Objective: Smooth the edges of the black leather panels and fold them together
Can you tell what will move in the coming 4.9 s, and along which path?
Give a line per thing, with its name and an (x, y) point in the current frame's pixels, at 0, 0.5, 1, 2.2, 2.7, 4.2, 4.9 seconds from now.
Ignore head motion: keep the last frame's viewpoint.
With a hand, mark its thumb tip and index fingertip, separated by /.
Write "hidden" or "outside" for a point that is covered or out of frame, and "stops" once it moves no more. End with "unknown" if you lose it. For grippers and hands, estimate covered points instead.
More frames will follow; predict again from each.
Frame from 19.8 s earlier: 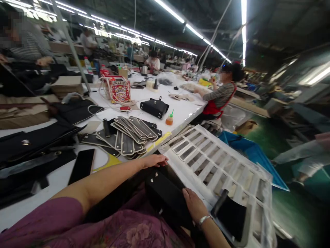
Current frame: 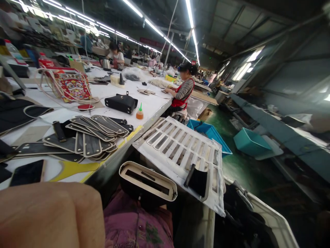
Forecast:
black leather bag body: (148, 187) (148, 187) (148, 187) (148, 187) (148, 187) (137, 190) (138, 191)
black leather insert with beige-edged panel: (198, 182) (198, 182) (193, 167) (158, 148) (157, 161) (140, 178) (140, 179)

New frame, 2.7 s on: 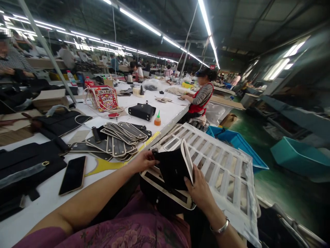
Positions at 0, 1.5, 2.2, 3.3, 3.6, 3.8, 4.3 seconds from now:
black leather bag body: (164, 197) (155, 193) (156, 194) (163, 193) stops
black leather insert with beige-edged panel: (175, 166) (158, 181) (159, 182) (165, 184) stops
left hand: (161, 164)/(160, 162) (143, 169)/(146, 162) (145, 179)/(148, 174) (172, 207)/(184, 199) (171, 204)/(178, 200) (172, 204)/(176, 203) (175, 206)/(176, 205)
right hand: (187, 176)/(193, 164) (169, 199)/(163, 180) (168, 197)/(164, 179) (191, 191)/(189, 179) (190, 191)/(186, 179) (189, 191)/(184, 179) (187, 189)/(184, 178)

